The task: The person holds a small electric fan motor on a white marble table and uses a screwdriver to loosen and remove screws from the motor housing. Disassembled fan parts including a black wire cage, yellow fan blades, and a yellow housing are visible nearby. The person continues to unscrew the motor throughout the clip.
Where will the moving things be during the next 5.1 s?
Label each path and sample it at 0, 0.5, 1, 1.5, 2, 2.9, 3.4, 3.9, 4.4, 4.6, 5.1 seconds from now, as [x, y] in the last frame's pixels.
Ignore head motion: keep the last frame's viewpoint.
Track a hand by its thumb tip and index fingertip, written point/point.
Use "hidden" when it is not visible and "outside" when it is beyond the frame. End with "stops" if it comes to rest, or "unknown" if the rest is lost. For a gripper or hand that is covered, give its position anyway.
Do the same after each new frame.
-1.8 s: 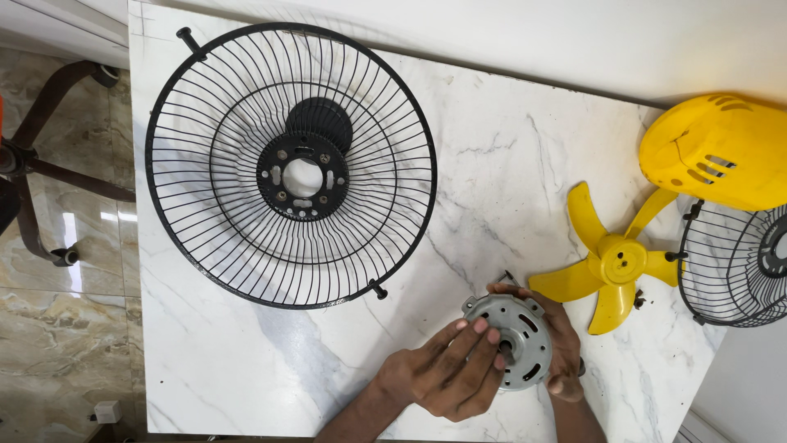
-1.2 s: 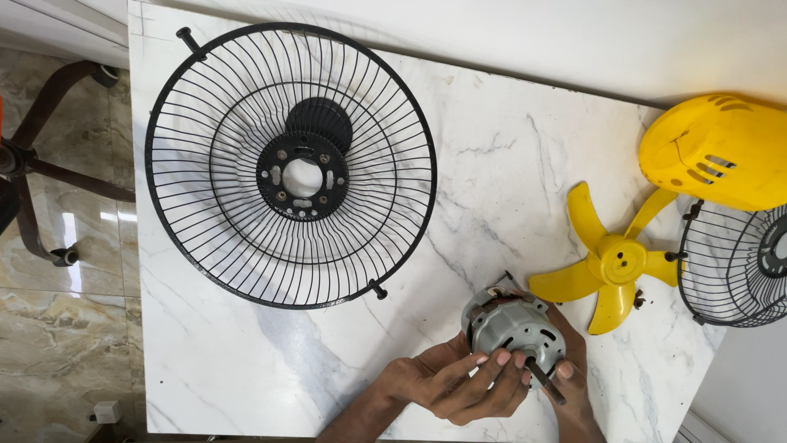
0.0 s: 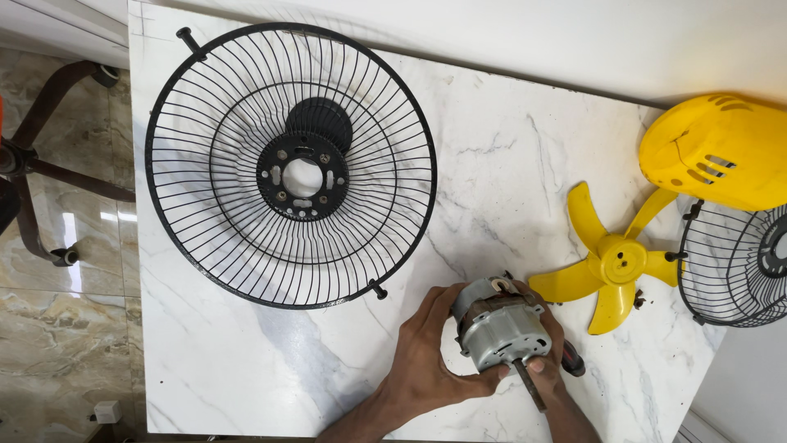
grey metal fan motor: [499, 325] [478, 306] [484, 306] [485, 305] [496, 313] [514, 345] [545, 341] [525, 355] [517, 354] [512, 344] [483, 327]
left hand: [502, 372]/[470, 287] [488, 344]/[437, 278] [494, 342]/[443, 283] [494, 343]/[444, 282] [503, 352]/[458, 292] [505, 390]/[491, 298] [520, 406]/[502, 318] [519, 367]/[541, 358] [522, 381]/[524, 359] [525, 361]/[522, 345] [503, 359]/[481, 312]
right hand: [529, 354]/[512, 293] [520, 354]/[528, 358] [524, 346]/[539, 338] [530, 345]/[535, 337] [590, 383]/[587, 321] [533, 383]/[529, 294] [578, 361]/[541, 291] [572, 350]/[523, 308] [568, 342]/[522, 319] [563, 331]/[521, 314] [526, 311]/[526, 297]

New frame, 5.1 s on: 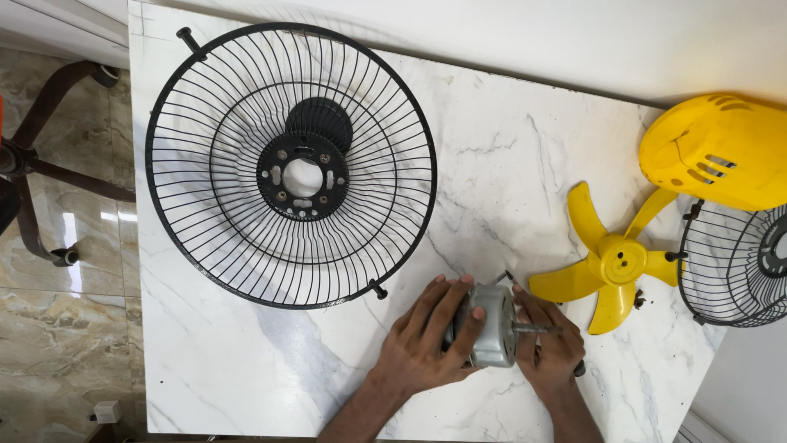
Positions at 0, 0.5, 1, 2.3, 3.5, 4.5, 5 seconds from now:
grey metal fan motor: [482, 326] [471, 310] [473, 307] [474, 295] [479, 302] [476, 298] [469, 298]
long metal screw: [499, 279] hidden hidden [503, 325] [497, 336] [505, 326] [503, 319]
left hand: [502, 358]/[479, 311] [484, 351]/[464, 278] [488, 341]/[466, 281] [486, 335]/[472, 276] [488, 336]/[474, 283] [485, 344]/[471, 299] [486, 348]/[495, 318]
right hand: [525, 310]/[525, 295] [508, 309]/[504, 299] [518, 318]/[512, 303] [525, 317]/[523, 323] [503, 341]/[505, 341] [502, 331]/[538, 343] [510, 322]/[536, 331]

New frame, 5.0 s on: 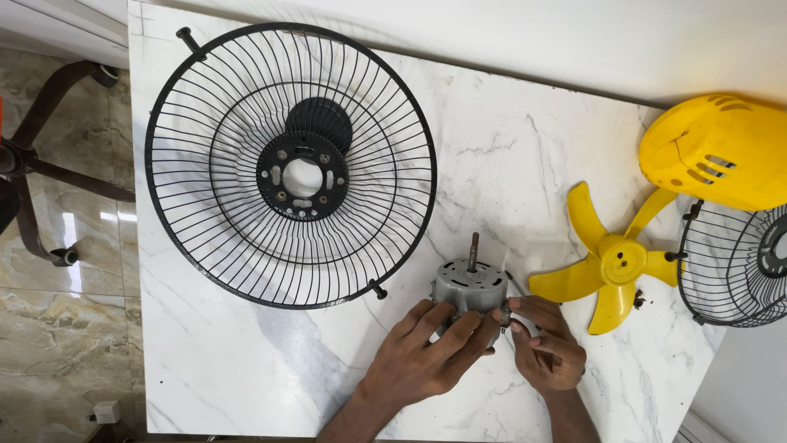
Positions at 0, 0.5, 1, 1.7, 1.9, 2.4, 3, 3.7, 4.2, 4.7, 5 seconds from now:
left hand: [487, 349]/[496, 320] [486, 335]/[487, 304] [484, 337]/[492, 303] [490, 346]/[496, 308] [491, 340]/[495, 300] [495, 344]/[493, 304] [493, 345]/[491, 313] stops
right hand: [511, 322]/[537, 332] [544, 302]/[545, 294] [567, 324]/[568, 308] [565, 327]/[570, 311] [548, 343]/[555, 331] [522, 336]/[525, 331] [516, 328]/[521, 331] [508, 329]/[517, 324] [508, 331]/[524, 325] [509, 332]/[532, 328] [509, 333]/[539, 329]

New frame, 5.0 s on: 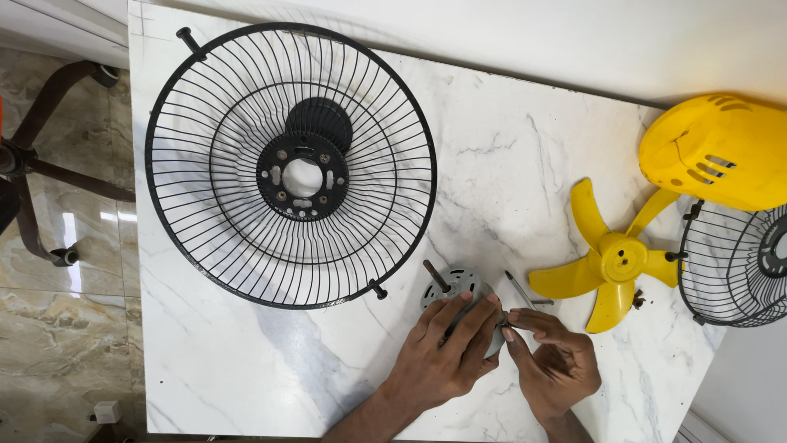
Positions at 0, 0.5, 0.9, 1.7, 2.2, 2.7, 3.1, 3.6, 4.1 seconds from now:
right hand: [508, 333]/[538, 329] [506, 331]/[535, 325] [507, 334]/[519, 321] [504, 333]/[512, 321] [504, 329]/[512, 317] [508, 325]/[512, 312] [505, 327]/[515, 318] [535, 332]/[523, 319] [532, 328]/[519, 312]

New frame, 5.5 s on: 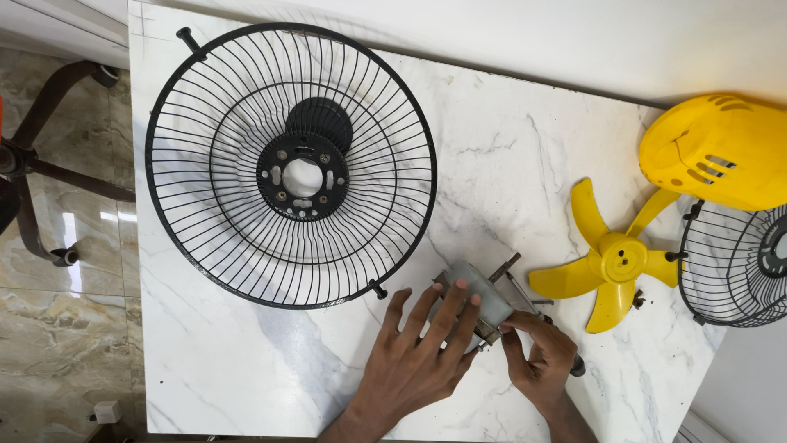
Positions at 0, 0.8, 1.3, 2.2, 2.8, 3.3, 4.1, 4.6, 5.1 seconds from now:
grey metal fan motor: [469, 308] [477, 294] [477, 294] [478, 282] [479, 281] [479, 280] [451, 286] stops
red and black screwdriver: [545, 321] [546, 326] [575, 315] [579, 326] [579, 324] [581, 320] [549, 320] [582, 323] [571, 319]
left hand: [480, 348]/[476, 301] [461, 336]/[454, 334] [464, 340]/[459, 340] [462, 328]/[465, 322] [466, 327]/[462, 327] [470, 326]/[458, 320] [439, 326]/[430, 323] [443, 326]/[433, 323] [449, 327]/[438, 321]
right hand: [506, 329]/[508, 318] [536, 336]/[559, 329] [568, 324]/[584, 311] [584, 341]/[608, 323] [605, 338]/[624, 313] [613, 331]/[630, 308] [574, 331]/[591, 308] [660, 326]/[653, 305] [648, 320]/[640, 308]

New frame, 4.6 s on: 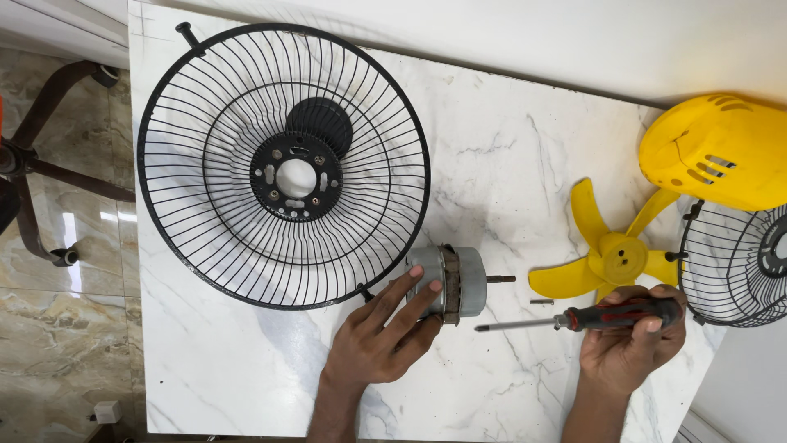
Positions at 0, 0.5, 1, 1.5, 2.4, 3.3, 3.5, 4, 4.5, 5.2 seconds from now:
red and black screwdriver: [575, 320] [565, 317] stops
left hand: [437, 323]/[427, 320] [442, 324]/[431, 318] [444, 325]/[437, 320] [448, 324]/[440, 319] [448, 327]/[440, 329] [446, 327]/[446, 327] stops
right hand: [652, 323]/[646, 302] [642, 317]/[633, 306] [642, 310]/[634, 296] [637, 306]/[629, 290] [626, 323]/[632, 298] [625, 310]/[632, 300] [621, 309]/[627, 293] [618, 325]/[636, 303] [622, 326]/[634, 303] [623, 328]/[632, 298]

